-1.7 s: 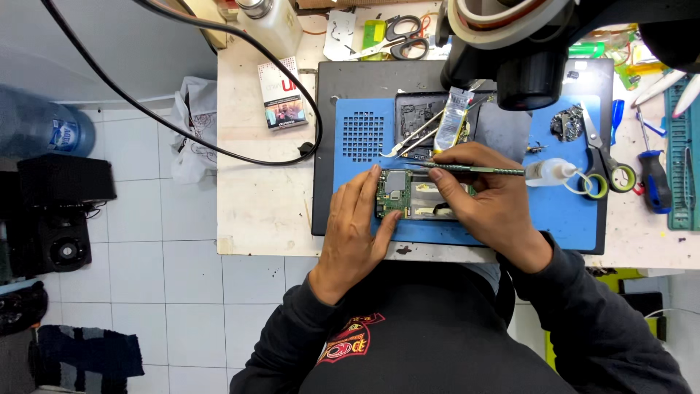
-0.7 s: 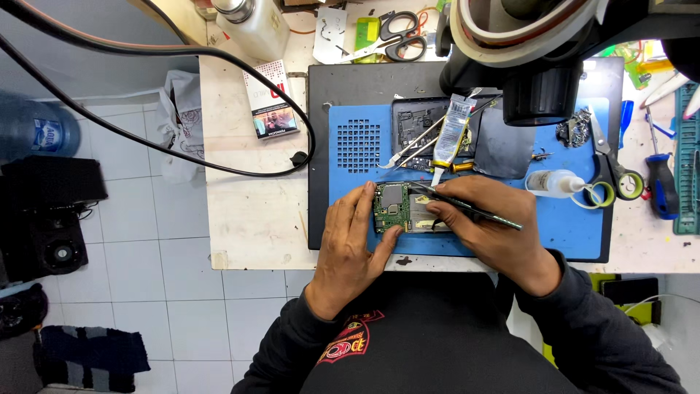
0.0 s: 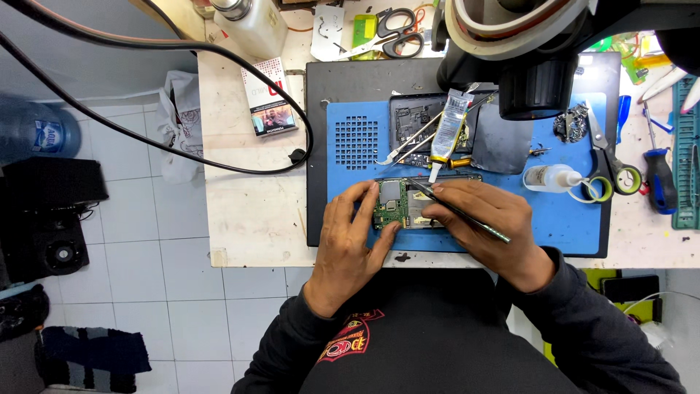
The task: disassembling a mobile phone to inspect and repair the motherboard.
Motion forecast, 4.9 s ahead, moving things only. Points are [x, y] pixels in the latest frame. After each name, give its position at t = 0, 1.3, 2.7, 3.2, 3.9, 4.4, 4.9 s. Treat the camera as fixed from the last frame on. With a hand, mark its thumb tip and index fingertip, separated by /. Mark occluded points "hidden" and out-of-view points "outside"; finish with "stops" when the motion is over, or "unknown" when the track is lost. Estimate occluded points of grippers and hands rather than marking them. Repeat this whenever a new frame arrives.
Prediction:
green-handled tweezers: [462, 214] [485, 223] [459, 257] [448, 258] [451, 249] [456, 247] [474, 249]
left hand: [397, 222]/[379, 184] [397, 221]/[382, 184] [381, 226]/[381, 192] [380, 226]/[381, 192] [379, 227]/[379, 191] [381, 228]/[380, 191] [374, 230]/[377, 192]
right hand: [427, 205]/[432, 193] [449, 202]/[457, 198] [433, 252]/[436, 240] [418, 251]/[421, 239] [420, 246]/[421, 232] [431, 241]/[435, 229] [446, 244]/[448, 233]

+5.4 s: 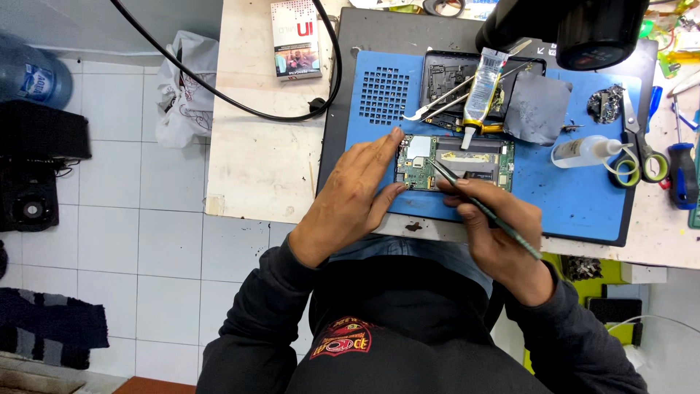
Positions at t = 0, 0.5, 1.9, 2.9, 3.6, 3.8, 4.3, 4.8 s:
green-handled tweezers: [488, 212] [445, 191] [455, 182] [453, 185] [452, 135] [448, 134] [447, 142] [445, 126]
left hand: [403, 184]/[403, 129] [405, 183]/[395, 145] [402, 180]/[399, 156] [408, 181]/[399, 148] [409, 181]/[399, 156] stops
right hand: [455, 202]/[452, 183] [420, 197]/[412, 189] [422, 189]/[423, 178] [427, 190]/[422, 178] [428, 161]/[431, 140] [426, 176]/[423, 137] [426, 179]/[418, 142] [421, 181]/[420, 133]

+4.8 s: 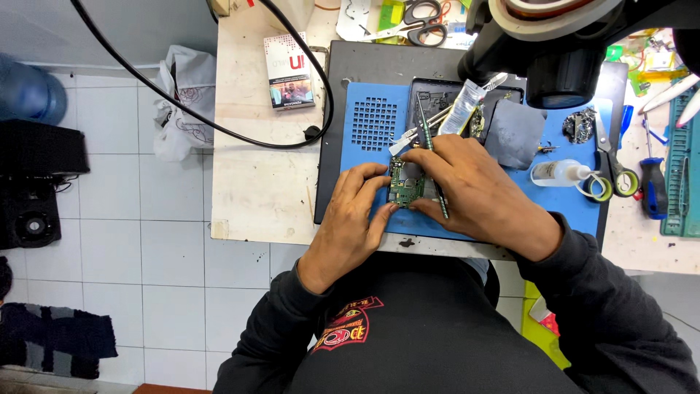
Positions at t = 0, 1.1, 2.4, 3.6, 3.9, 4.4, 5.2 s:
green-handled tweezers: [431, 153] [427, 169] [427, 162] [433, 163] [430, 171] [424, 179] [429, 171]
opened phone frame: [433, 186] [429, 185] [425, 184] [426, 185] [422, 185] stops
left hand: [393, 203]/[390, 183] [391, 202]/[391, 177] [393, 202]/[389, 178] [386, 189]/[388, 171] [380, 190]/[385, 176] [387, 192]/[387, 172] [390, 203]/[386, 184]
right hand: [411, 203]/[408, 160] [409, 196]/[408, 173] [400, 211]/[402, 163] [404, 209]/[406, 165] [405, 208]/[404, 172] [404, 204]/[402, 179] [409, 206]/[405, 174]

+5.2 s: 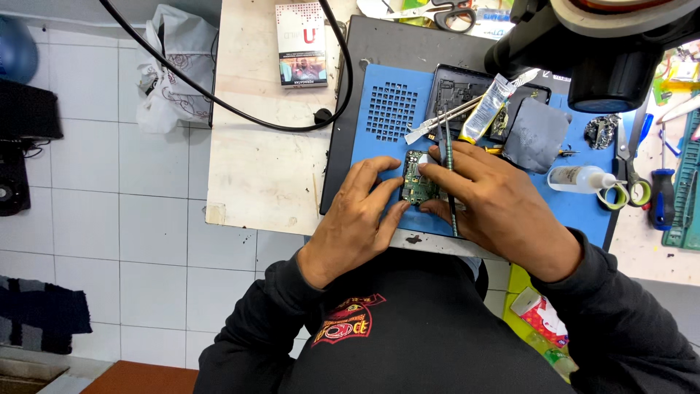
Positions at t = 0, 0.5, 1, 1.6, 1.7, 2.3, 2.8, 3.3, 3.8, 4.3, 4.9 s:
green-handled tweezers: [450, 170] [447, 168] [449, 170] [447, 169] [445, 166] [445, 174] [488, 176] [518, 176] [502, 191] [524, 237] hidden
opened phone frame: [440, 183] [440, 182] [445, 186] [442, 186] [442, 185] [443, 187] [458, 189] [461, 201] [475, 201] [428, 193] [456, 215]
green phone motherboard: [419, 178] [419, 178] [423, 181] [421, 181] [420, 180] [420, 182] [429, 187] [426, 203] [445, 193] [401, 158] [457, 165]
left hand: [407, 201]/[403, 180] [406, 199]/[401, 188] [406, 197]/[407, 186] [405, 199]/[404, 190] [409, 197]/[404, 187] [413, 197]/[401, 194] [434, 224]/[422, 168] [422, 226]/[421, 159] [444, 230]/[407, 152] [409, 173]/[432, 152] [441, 185]/[480, 148]
right hand: [425, 204]/[423, 171] [422, 203]/[426, 171] [424, 204]/[425, 172] [421, 204]/[429, 175] [422, 204]/[431, 174] [431, 203]/[424, 177] [466, 200]/[458, 172] [489, 206]/[489, 158] [451, 241]/[471, 172] [496, 316]/[509, 165] [493, 193]/[477, 176]

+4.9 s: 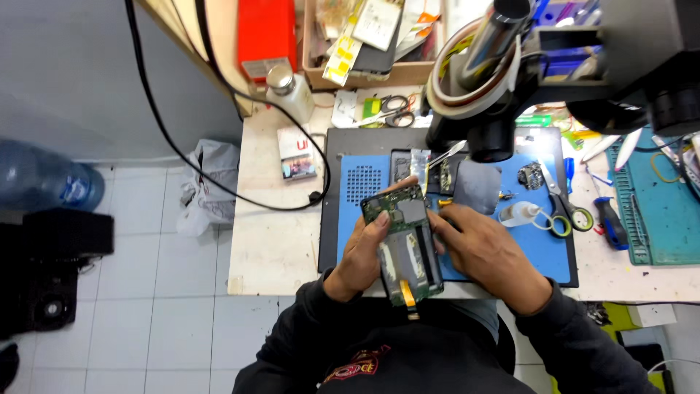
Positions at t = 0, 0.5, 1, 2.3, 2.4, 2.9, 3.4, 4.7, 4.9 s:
green phone motherboard: [396, 208] [405, 211] [410, 218] [423, 209] [429, 205] [427, 204] [441, 239] [431, 217] [430, 216]
left hand: [386, 223]/[410, 194] [405, 218]/[428, 209] [388, 224]/[424, 201] [367, 208]/[428, 195] [372, 209]/[431, 204] [361, 204]/[431, 205] [366, 204]/[421, 193] [390, 214]/[420, 180] [384, 212]/[418, 183]
right hand: [444, 230]/[429, 219] [456, 221]/[443, 215] [424, 224]/[431, 193] [447, 208]/[458, 197] [454, 203]/[465, 196] [447, 206]/[445, 188] [454, 222]/[452, 226] [453, 211]/[456, 181] [450, 213]/[445, 183]

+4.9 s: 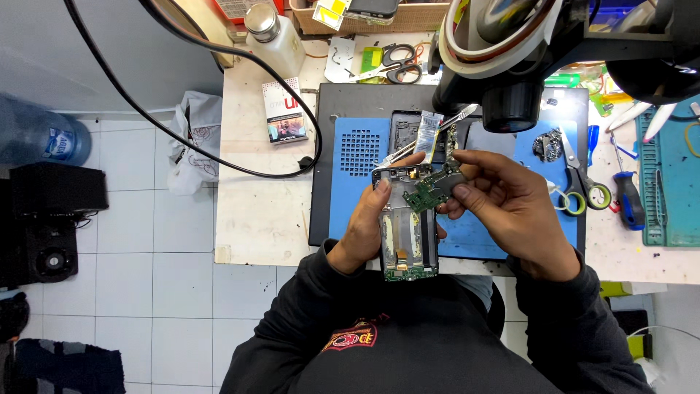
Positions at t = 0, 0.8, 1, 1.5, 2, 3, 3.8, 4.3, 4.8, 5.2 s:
green phone motherboard: [434, 192] [448, 181] [435, 189] [435, 195] [433, 205] [417, 194] stops
left hand: [382, 188]/[423, 152] [346, 174]/[429, 160] [349, 174]/[427, 159] [353, 179]/[422, 160] [365, 182]/[425, 160] [380, 183]/[427, 161] [377, 179]/[419, 158] [382, 181]/[419, 157] [382, 181]/[420, 156] [391, 190]/[430, 159]
right hand: [458, 189]/[455, 154] [467, 197]/[479, 158] [455, 211]/[459, 166] [458, 219]/[467, 171] [455, 225]/[462, 178] [439, 217]/[449, 170] [433, 214]/[440, 167] [432, 210]/[435, 169] stops

